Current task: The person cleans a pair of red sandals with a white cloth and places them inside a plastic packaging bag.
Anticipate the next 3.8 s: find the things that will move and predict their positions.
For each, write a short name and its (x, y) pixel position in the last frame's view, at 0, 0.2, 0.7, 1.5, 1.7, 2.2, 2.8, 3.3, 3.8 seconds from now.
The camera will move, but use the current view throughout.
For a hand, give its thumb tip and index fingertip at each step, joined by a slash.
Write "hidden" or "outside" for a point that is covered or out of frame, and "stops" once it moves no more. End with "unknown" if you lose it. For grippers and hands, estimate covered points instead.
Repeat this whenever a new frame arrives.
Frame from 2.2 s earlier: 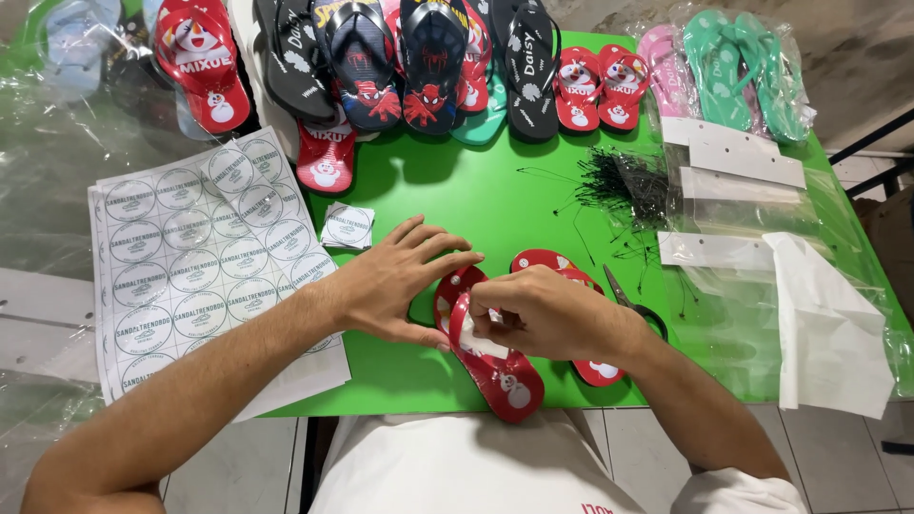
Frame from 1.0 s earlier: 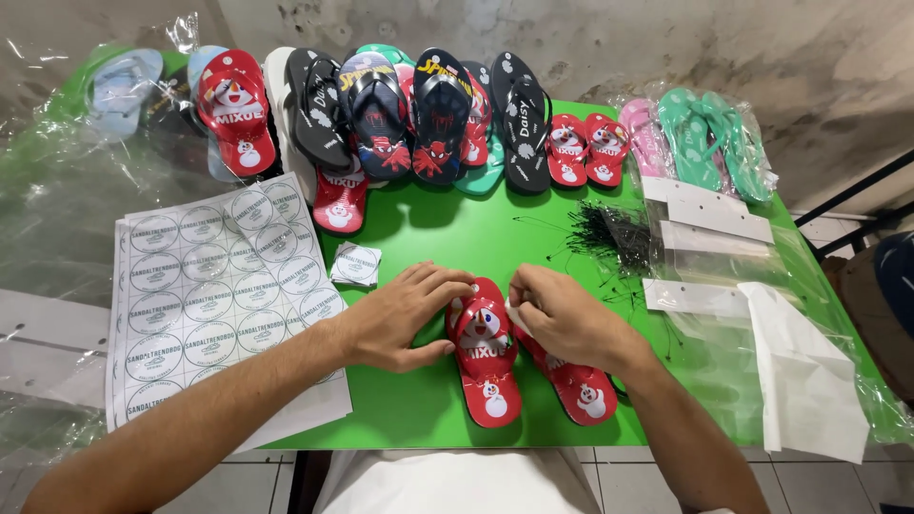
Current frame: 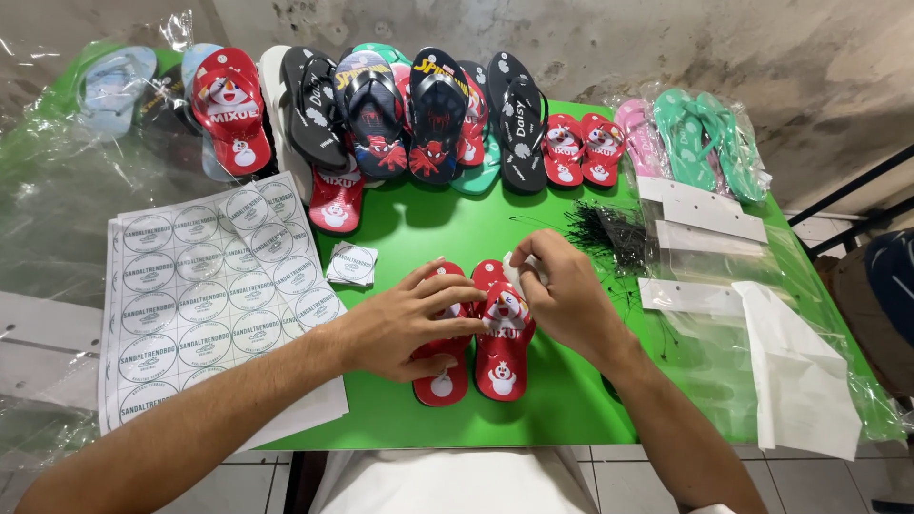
small white cloth: (520, 273) (513, 281) (518, 265) (497, 284) (499, 290) (525, 296) (497, 281) (523, 278) (499, 334)
left hand: (457, 360)/(488, 326) (454, 358)/(483, 325) (449, 367)/(475, 345) (458, 420)/(489, 373) (456, 422)/(487, 381) stops
right hand: (531, 270)/(516, 264) (523, 282)/(511, 275) (524, 266)/(516, 249) (501, 282)/(490, 282) (506, 283)/(496, 286) (535, 299)/(515, 300) (504, 281)/(496, 277) (527, 283)/(516, 278) (504, 338)/(494, 332)

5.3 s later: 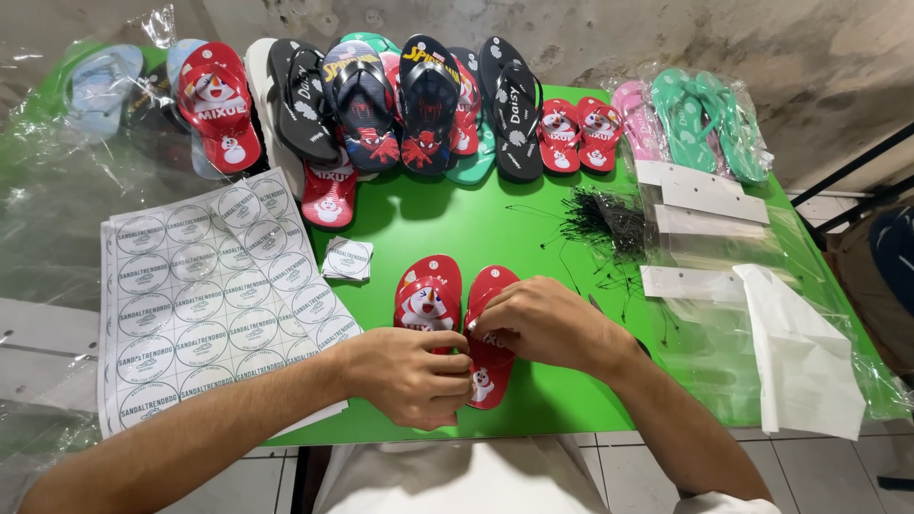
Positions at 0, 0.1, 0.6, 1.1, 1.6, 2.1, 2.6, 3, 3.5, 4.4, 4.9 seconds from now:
small white cloth: (474, 327) (474, 329) (476, 333) (483, 340) (482, 330) (478, 361) (458, 379) (463, 387) (495, 380) (506, 299) (505, 315)
left hand: (466, 420)/(458, 390) (465, 413)/(453, 385) (468, 396)/(451, 379) (469, 397)/(449, 380) (468, 396)/(447, 381) (471, 400)/(466, 348) (459, 407)/(488, 317) (463, 408)/(484, 321) (458, 408)/(487, 321) (460, 408)/(494, 323) (460, 410)/(496, 326)
right hand: (500, 333)/(482, 342) (499, 334)/(479, 342) (495, 347)/(488, 355) (499, 358)/(492, 366) (498, 344)/(495, 347) (496, 363)/(499, 369) (478, 381)/(481, 395) (479, 387)/(481, 396) (514, 380)/(496, 396) (510, 290)/(506, 291) (520, 310)/(509, 325)

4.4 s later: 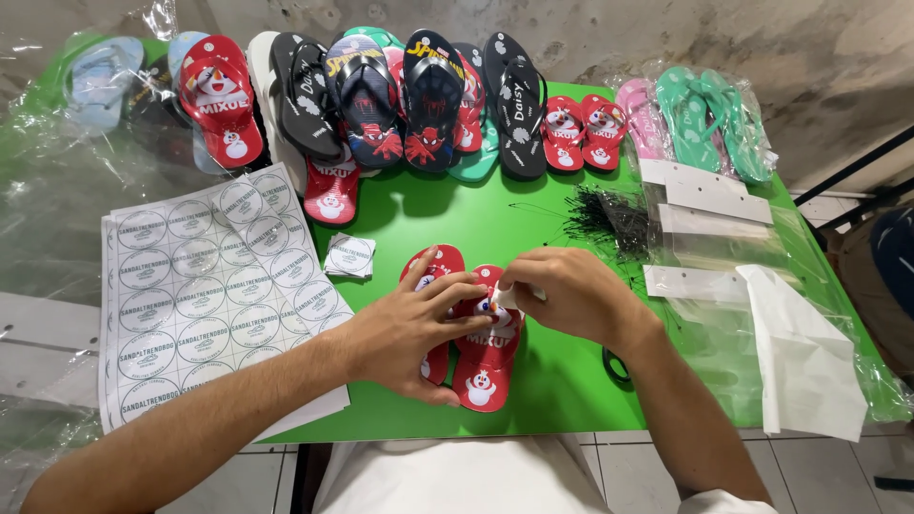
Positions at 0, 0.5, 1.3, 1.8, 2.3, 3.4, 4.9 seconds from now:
small white cloth: (508, 297) (507, 313) (522, 319) (508, 363) (513, 323) (482, 301) (482, 327)
left hand: (462, 406)/(496, 322) (462, 408)/(498, 324) (462, 409)/(494, 329) (462, 410)/(490, 331) (462, 408)/(491, 333) (460, 390)/(476, 362) (461, 389)/(471, 364)
right hand: (513, 288)/(509, 289) (522, 309)/(512, 323) (533, 320)/(518, 336) (518, 362)/(503, 381) (519, 314)/(515, 331) (490, 309)/(488, 307) (491, 326)/(492, 338)

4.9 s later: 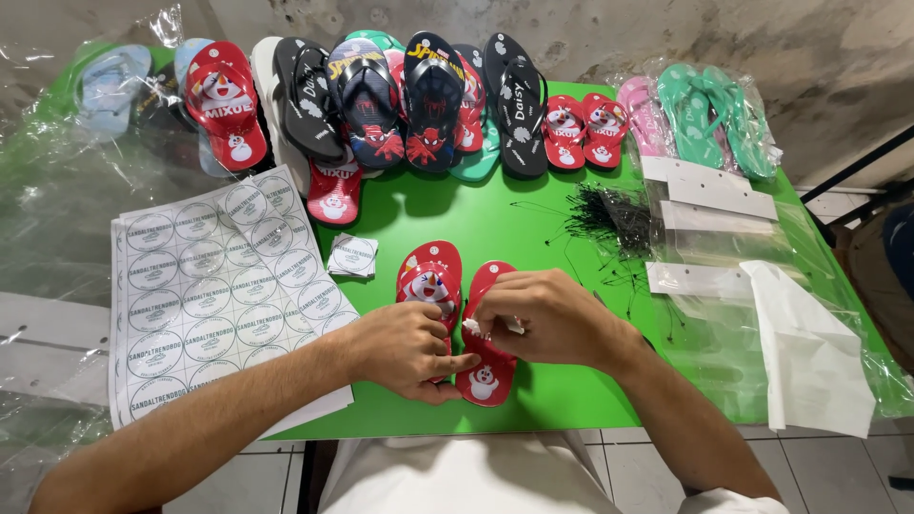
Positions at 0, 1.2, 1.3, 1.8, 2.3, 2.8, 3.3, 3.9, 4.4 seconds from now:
small white cloth: (483, 326) (490, 381) (489, 343) (495, 366) (485, 362) (504, 296) (549, 298) (563, 324) (592, 283)
right hand: (491, 324)/(492, 336) (507, 378)/(501, 387) (497, 344)/(493, 354) (507, 367)/(506, 376) (501, 361)/(492, 370) (517, 287)/(511, 293) (542, 307)/(539, 315) (563, 320)/(561, 314) (602, 277)/(591, 270)

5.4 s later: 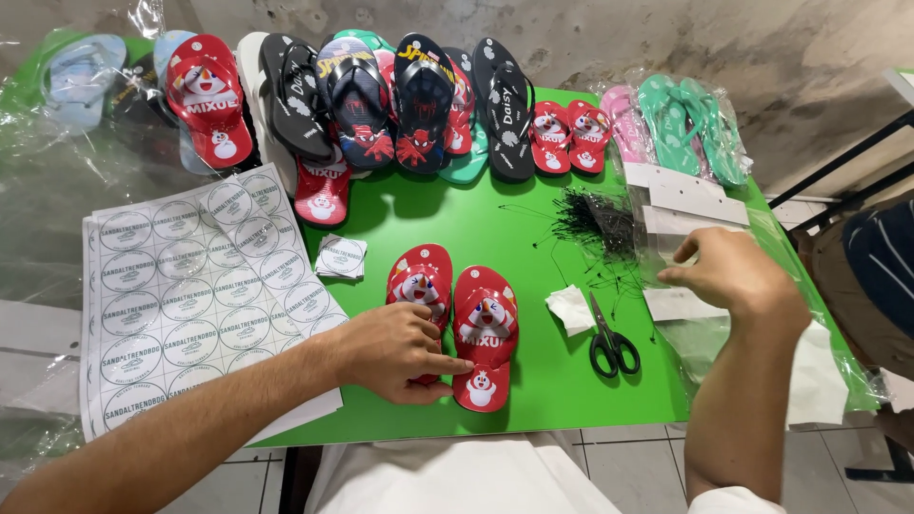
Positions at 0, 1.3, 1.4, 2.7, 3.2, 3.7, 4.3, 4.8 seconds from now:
small white cloth: (570, 310) (570, 310) (570, 310) (568, 311) (642, 275) (595, 291) stops
right hand: (659, 277)/(678, 264) (630, 316)/(625, 320) (629, 318)/(622, 319) (576, 309)/(573, 298) (659, 261)/(658, 267) (658, 207)/(670, 200) (662, 210)/(686, 200) (687, 216)/(695, 190)

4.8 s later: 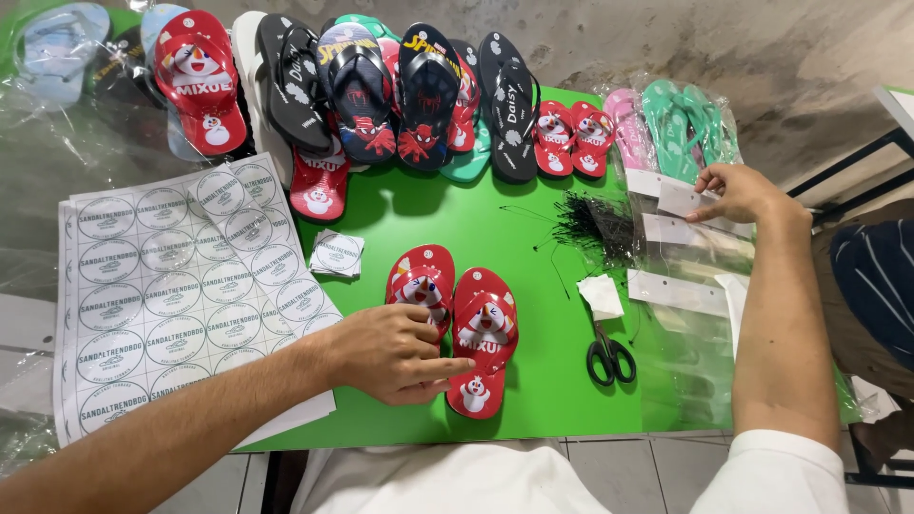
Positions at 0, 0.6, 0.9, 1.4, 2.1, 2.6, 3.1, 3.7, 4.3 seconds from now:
red Mixue sandal (left foot): (418, 316) (418, 316) (418, 316) (418, 316) (418, 316) (418, 316) (444, 333) (450, 335) (451, 336)
red Mixue sandal (right foot): (483, 343) (483, 343) (483, 343) (483, 343) (483, 343) (483, 340) (504, 337) (514, 332) (513, 333)
clear plastic bag with white header: (713, 261) (700, 221) (711, 142) (497, 145) (464, 227) (495, 224) (492, 233) (472, 210) (466, 208)
left hand: (448, 383)/(472, 364) (446, 379)/(464, 362) (447, 372)/(464, 356) (435, 316)/(446, 287) (439, 290)/(428, 295) (440, 297)/(437, 295) (442, 291)/(437, 290) (436, 293)/(421, 296) (426, 293)/(421, 295)
right hand: (688, 222)/(697, 196) (717, 165)/(717, 153) (760, 83)/(761, 65) (533, 216)/(526, 222) (472, 384)/(461, 329) (431, 425)/(441, 344) (443, 405)/(462, 326) (443, 416)/(476, 329) (444, 417)/(473, 328)

